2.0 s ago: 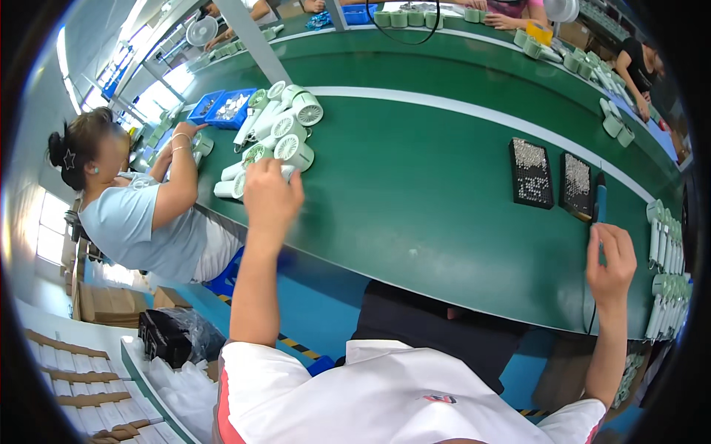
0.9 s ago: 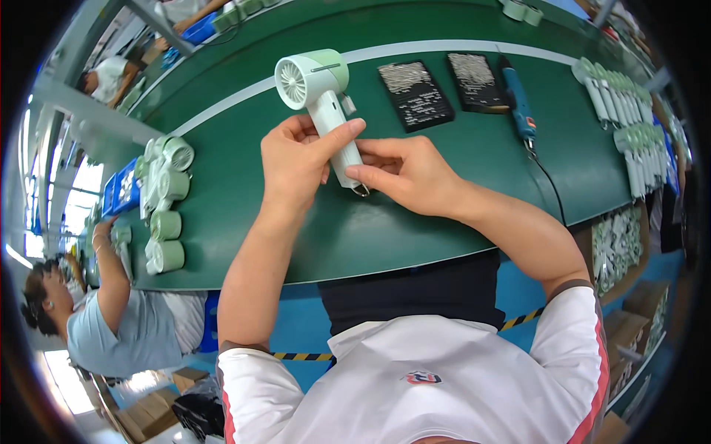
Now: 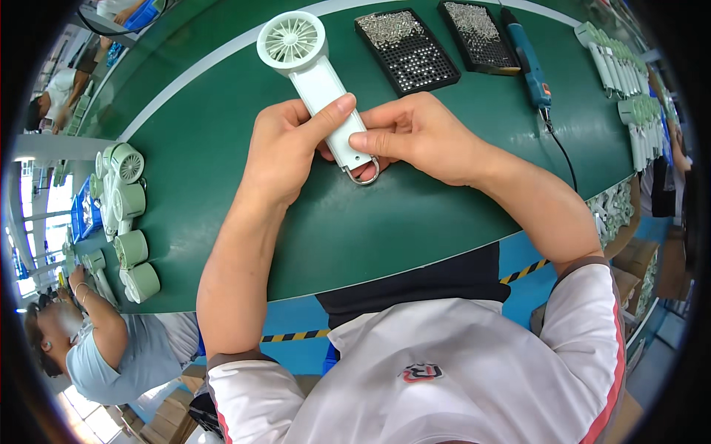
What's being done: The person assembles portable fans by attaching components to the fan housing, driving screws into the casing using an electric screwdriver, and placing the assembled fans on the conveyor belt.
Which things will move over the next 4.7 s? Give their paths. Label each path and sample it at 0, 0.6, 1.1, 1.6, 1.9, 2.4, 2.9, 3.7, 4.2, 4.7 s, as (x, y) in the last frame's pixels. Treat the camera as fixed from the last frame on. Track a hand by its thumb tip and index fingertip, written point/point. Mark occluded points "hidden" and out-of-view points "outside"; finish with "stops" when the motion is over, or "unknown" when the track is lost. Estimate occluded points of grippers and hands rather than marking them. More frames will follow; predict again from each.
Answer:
pale green handheld fan: (318, 87) (313, 79) (341, 72) (344, 76) (364, 81) (334, 90) (342, 87) (332, 94) stops
teal corded electric screwdriver: (529, 61) (529, 61) (529, 61) (529, 61) (529, 61) (545, 72) (606, 64) outside stops
left hand: (351, 98)/(346, 122) (343, 92)/(346, 103) (369, 93)/(366, 101) (369, 89)/(370, 104) (389, 96)/(381, 111) (361, 104)/(358, 122) (372, 103)/(365, 121) (368, 111)/(357, 124) stops
right hand: (351, 140)/(337, 144) (372, 157)/(346, 127) (396, 142)/(380, 128) (539, 151)/(514, 128) (569, 73)/(552, 49) (529, 58)/(508, 37) (577, 44)/(585, 22) outside outside outside

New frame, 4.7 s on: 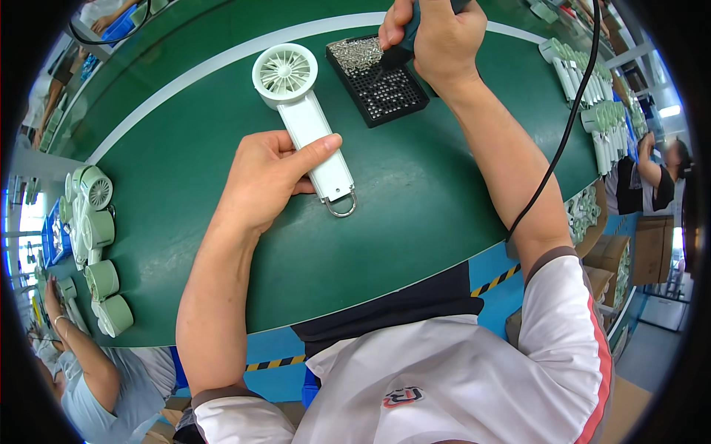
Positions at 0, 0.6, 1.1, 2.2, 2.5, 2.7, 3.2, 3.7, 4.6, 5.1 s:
pale green handheld fan: (303, 120) (304, 118) (307, 119) (306, 118) (307, 117) (308, 116) (309, 116) (311, 116) (314, 116) (339, 98)
teal corded electric screwdriver: (413, 24) (430, 4) outside (507, 165) (497, 167) (485, 164) (488, 187) (490, 193) (586, 202) (515, 109)
left hand: (339, 137)/(328, 151) (341, 135)/(329, 149) (342, 134)/(331, 148) (341, 132)/(333, 149) (342, 132)/(332, 151) (344, 131)/(332, 150) (344, 130)/(332, 146) (344, 130)/(332, 149) (351, 133)/(337, 148) (343, 136)/(309, 128)
right hand: outside outside outside (494, 154)/(391, 93) (462, 159)/(379, 114) (448, 161)/(380, 129) (461, 205)/(391, 159) (413, 220)/(380, 177) (510, 139)/(434, 90) (509, 104)/(500, 79)

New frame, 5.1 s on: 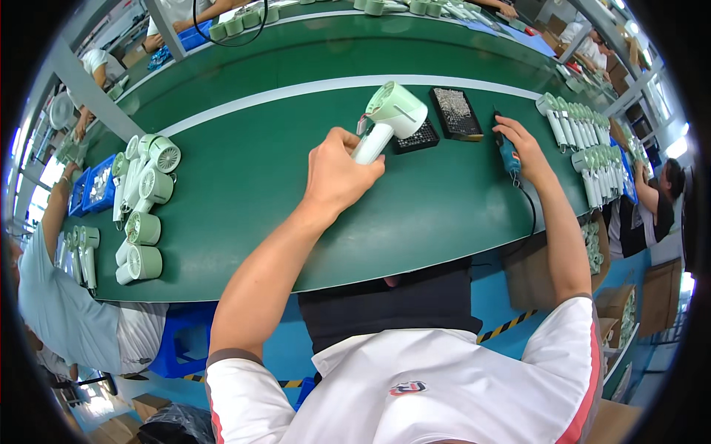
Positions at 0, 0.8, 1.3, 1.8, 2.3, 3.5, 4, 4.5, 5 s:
pale green handheld fan: (380, 131) (367, 196) (398, 219) (399, 218) (394, 224) (404, 224) (407, 225) (406, 221) (404, 226)
teal corded electric screwdriver: (508, 152) (496, 169) (496, 169) (496, 169) (496, 169) (563, 106) (459, 58) (439, 71) (433, 73)
left hand: (380, 156)/(356, 150) (377, 229)/(347, 225) (363, 171)/(353, 191) (379, 191)/(402, 151) (375, 207)/(380, 175) (389, 216)/(405, 172) (394, 214)/(407, 173) (392, 214)/(406, 174) (385, 219)/(401, 175)
right hand: (506, 150)/(498, 130) (404, 175)/(372, 140) (418, 191)/(382, 161) (420, 191)/(385, 161) (419, 186)/(383, 167) (535, 96)/(535, 76) (445, 30)/(436, 42) (417, 49)/(410, 56) (409, 55)/(405, 60)

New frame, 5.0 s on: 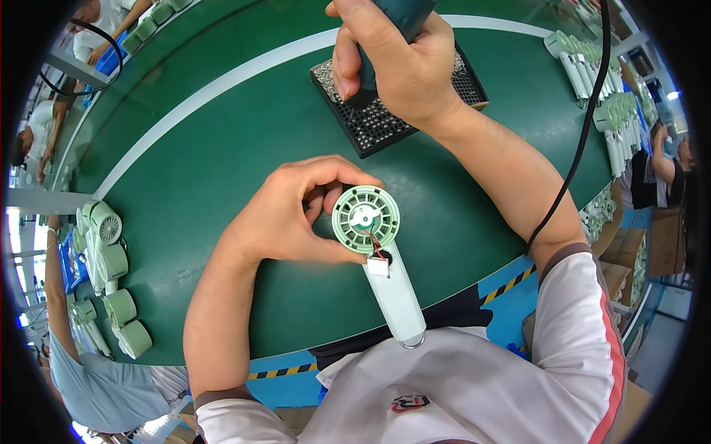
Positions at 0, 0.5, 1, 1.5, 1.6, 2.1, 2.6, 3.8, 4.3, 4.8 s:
pale green handheld fan: (382, 264) (384, 261) (385, 260) (389, 261) (387, 263) (390, 264) (388, 264) (370, 246) stops
teal corded electric screwdriver: (387, 28) (379, 15) (404, 18) (465, 83) (445, 95) (423, 110) (450, 99) (549, 89) (554, 89) (559, 83)
left hand: (356, 256)/(370, 186) (364, 254)/(374, 187) (369, 253)/(376, 187) (365, 253)/(367, 191) (369, 251)/(370, 193) (366, 251)/(365, 199) (364, 251)/(362, 198) (347, 202)/(340, 185) (343, 198)/(341, 186) (341, 202)/(345, 162)
right hand: outside/(333, 10) (301, 29)/(307, 40) outside/(336, 2) outside/(336, 27) outside/(345, 74) (310, 138)/(304, 180) (294, 216)/(322, 234) (609, 7)/(384, 8) unknown

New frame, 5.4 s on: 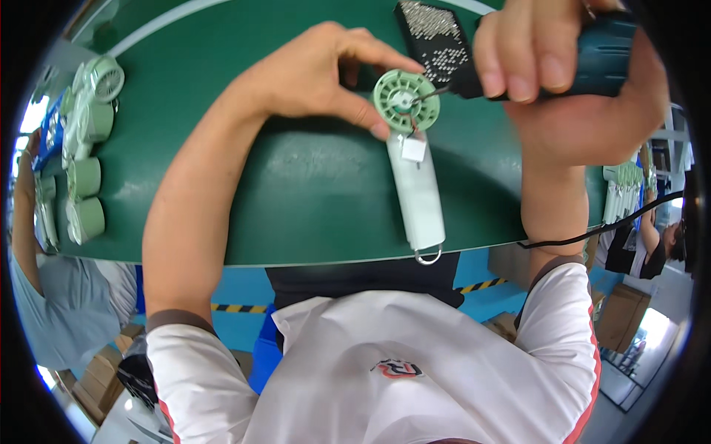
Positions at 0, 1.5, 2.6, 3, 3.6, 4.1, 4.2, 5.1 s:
pale green handheld fan: (412, 157) (417, 163) (415, 165) (417, 166) (423, 163) (426, 170) (416, 171) (409, 169)
teal corded electric screwdriver: (583, 58) (430, 85) (518, 69) (446, 93) (430, 103) (523, 48) (561, 33) (500, 10)
left hand: (379, 134)/(421, 76) (400, 138)/(421, 83) (384, 142)/(384, 97) (383, 141)/(395, 105) (389, 136)/(424, 92) (394, 146)/(423, 94) (392, 150)/(432, 89) (389, 157)/(422, 87)

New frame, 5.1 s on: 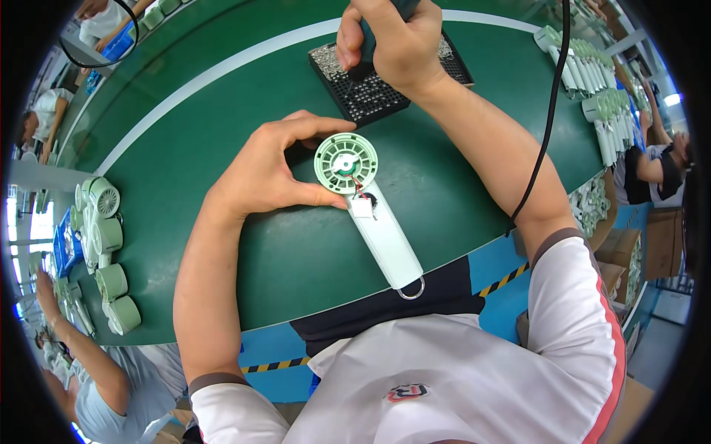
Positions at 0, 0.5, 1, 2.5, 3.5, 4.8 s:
teal corded electric screwdriver: (380, 22) (369, 17) (363, 12) (369, 43) (322, 23) (390, 9)
left hand: (344, 205)/(352, 129) (343, 203)/(349, 136) (344, 202)/(350, 136) (345, 202)/(349, 135) (344, 202)/(342, 140) (347, 205)/(349, 138)
right hand: outside (317, 3)/(318, 16) outside outside/(306, 0) (260, 66)/(263, 79) outside

